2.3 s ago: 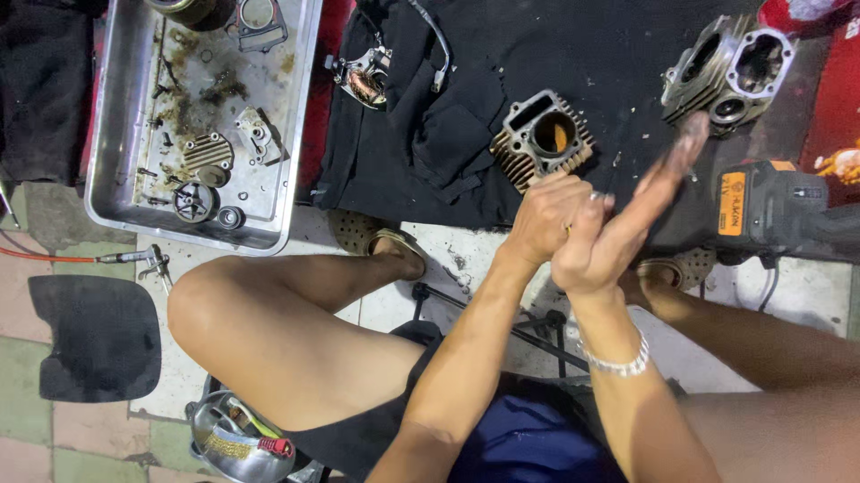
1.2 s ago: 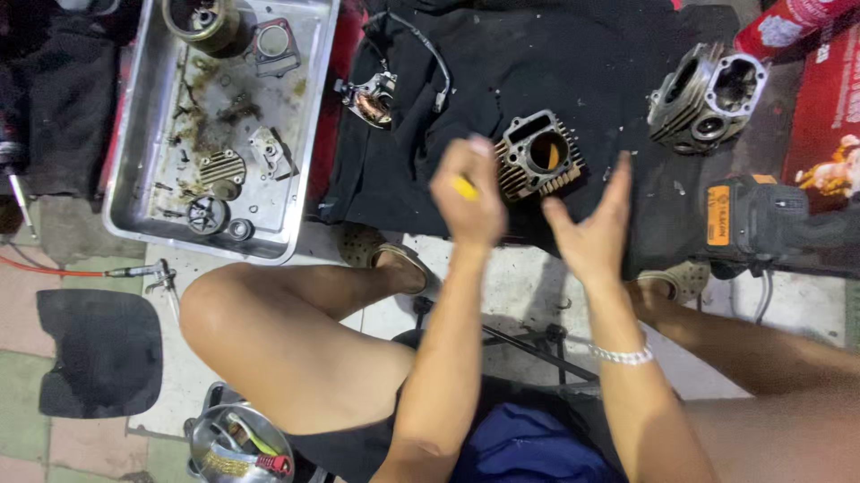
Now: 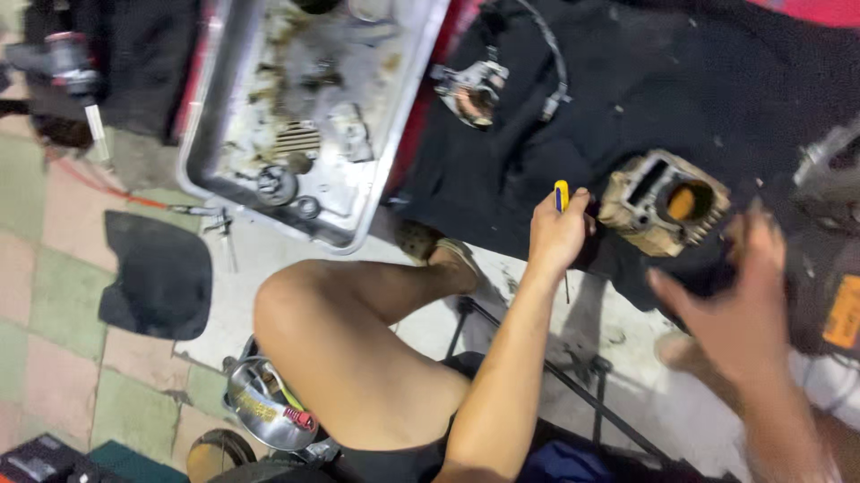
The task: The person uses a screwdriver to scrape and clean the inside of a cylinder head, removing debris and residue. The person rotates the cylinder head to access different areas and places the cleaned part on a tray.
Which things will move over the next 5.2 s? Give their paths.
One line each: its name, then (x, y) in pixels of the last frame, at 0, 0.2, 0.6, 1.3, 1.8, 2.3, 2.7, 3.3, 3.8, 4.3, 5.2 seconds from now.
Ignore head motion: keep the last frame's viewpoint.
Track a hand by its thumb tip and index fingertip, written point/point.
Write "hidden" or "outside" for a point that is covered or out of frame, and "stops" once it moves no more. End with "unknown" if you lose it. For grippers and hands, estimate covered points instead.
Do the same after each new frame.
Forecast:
yellow-handled screwdriver: (563, 209) (513, 219) (491, 255) (485, 267) (506, 278) (622, 351) (631, 375) (698, 417) (711, 424) (634, 358) (512, 252)
finned engine cylinder block: (665, 203) (665, 203) (665, 203) (665, 203) (665, 203) (665, 203) (665, 203) (665, 203) (665, 203) (665, 203) (684, 211)
left hand: (579, 189)/(588, 205) (534, 191)/(549, 206) (513, 225)/(534, 240) (511, 239)/(534, 255) (547, 260)/(561, 275) (672, 348)/(644, 361) (655, 378)/(664, 384) (724, 418)/(721, 420) (747, 439)/(730, 426) (622, 249)/(610, 238) (610, 257)/(590, 229)
right hand: (657, 281)/(757, 211) (610, 341)/(682, 281) (560, 354)/(604, 293) (561, 403)/(582, 362) outside outside outside outside outside (757, 346)/(767, 307) (652, 271)/(756, 184)

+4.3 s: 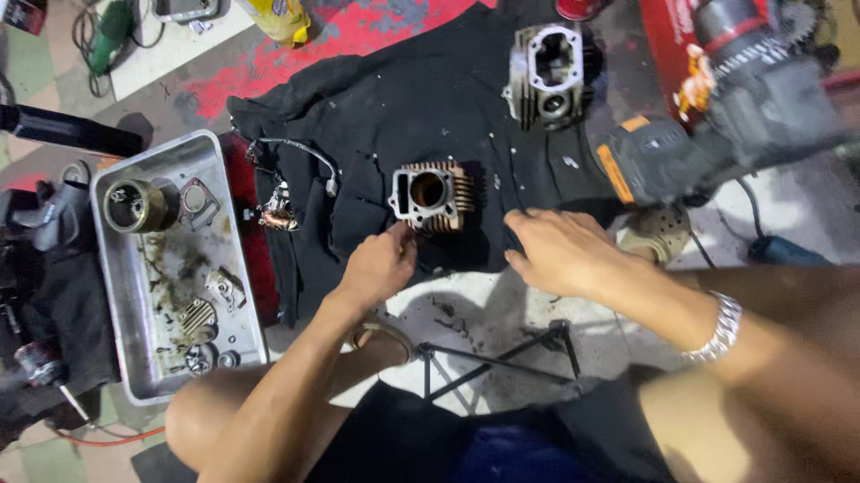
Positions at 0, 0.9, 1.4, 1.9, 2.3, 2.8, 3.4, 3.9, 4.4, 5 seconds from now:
yellow-handled screwdriver: (465, 310) (357, 284) (403, 257) (375, 237) (351, 295) (362, 292) (391, 230) (402, 211) (405, 212) (378, 232)
finned engine cylinder block: (431, 196) (439, 193) (431, 195) (463, 209) (479, 195) stops
left hand: (414, 242)/(411, 238) (424, 249)/(408, 237) (420, 246)/(406, 239) (395, 236)/(404, 213) (424, 262)/(422, 248) (432, 264)/(428, 251) (435, 191)/(426, 184) (448, 186)/(435, 170) stops
right hand: (513, 256)/(518, 224) (454, 242)/(468, 151) (445, 239)/(461, 156) (471, 191)/(491, 223) (500, 152)/(490, 198) (493, 145)/(485, 200) (493, 144)/(486, 197) (490, 145)/(489, 204) (496, 150)/(495, 208) (497, 151)/(496, 208)

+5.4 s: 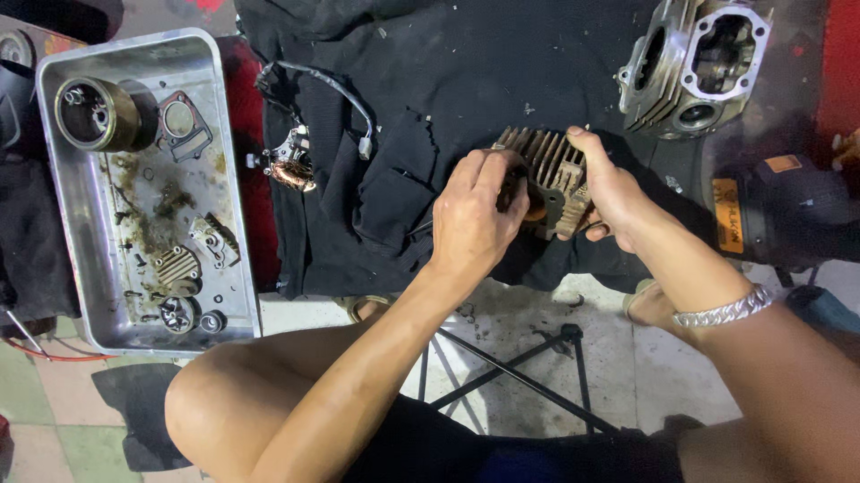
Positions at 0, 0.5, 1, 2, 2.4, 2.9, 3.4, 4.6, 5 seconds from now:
yellow-handled screwdriver: (427, 225) (429, 223) (432, 215) (461, 205) (432, 218) (385, 297) (439, 248) (331, 266) (344, 292)
finned engine cylinder block: (540, 182) (540, 184) (542, 184) (539, 183) (538, 181) (548, 178) (542, 176) (540, 184) (565, 167)
small black rubber O-rings: hidden hidden hidden hidden hidden hidden (474, 245) (348, 236) (231, 295)
left hand: (521, 184)/(512, 159) (523, 187)/(507, 163) (531, 200)/(506, 165) (501, 186)/(501, 204) (456, 218)/(455, 213) (469, 259)/(458, 254) (468, 245)/(464, 242) (343, 240)/(350, 249) (281, 253)/(297, 255)
right hand: (574, 131)/(554, 195) (571, 132)/(556, 200) (573, 133)/(559, 199) (575, 133)/(553, 198) (576, 129)/(559, 193) (581, 128)/(559, 188) (559, 133)/(585, 145) (495, 200)/(477, 154) (449, 225)/(431, 202)

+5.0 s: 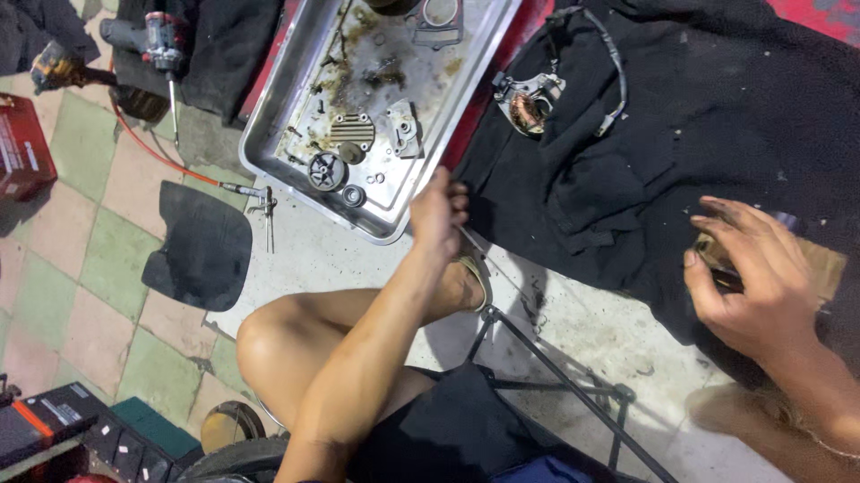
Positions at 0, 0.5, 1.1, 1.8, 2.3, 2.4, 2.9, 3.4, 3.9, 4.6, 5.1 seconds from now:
yellow-handled screwdriver: (464, 237) (587, 270) (650, 226) (658, 193) stops
small silver oil pump housing: (403, 129) (403, 129) (403, 129) (403, 129) (447, 85) (450, 88) (432, 93) (429, 101) stops
left hand: (441, 169)/(451, 180) (579, 181)/(587, 209) (612, 211)/(613, 214) (584, 323)/(592, 307) (511, 269)/(512, 242) (517, 284)/(522, 256) (529, 293)/(531, 266) (560, 296)/(557, 280) (544, 301)/(552, 290) (537, 284)/(545, 262) (550, 303)/(563, 258)
right hand: (697, 250)/(701, 221) (614, 322)/(601, 301) (640, 290)/(638, 287) (399, 145)/(413, 100) (437, 93)/(457, 64) (441, 97)/(463, 62) (441, 117)/(441, 60) (422, 185)/(408, 169) (461, 190)/(463, 148) (606, 335)/(626, 286) (592, 295)/(607, 249)

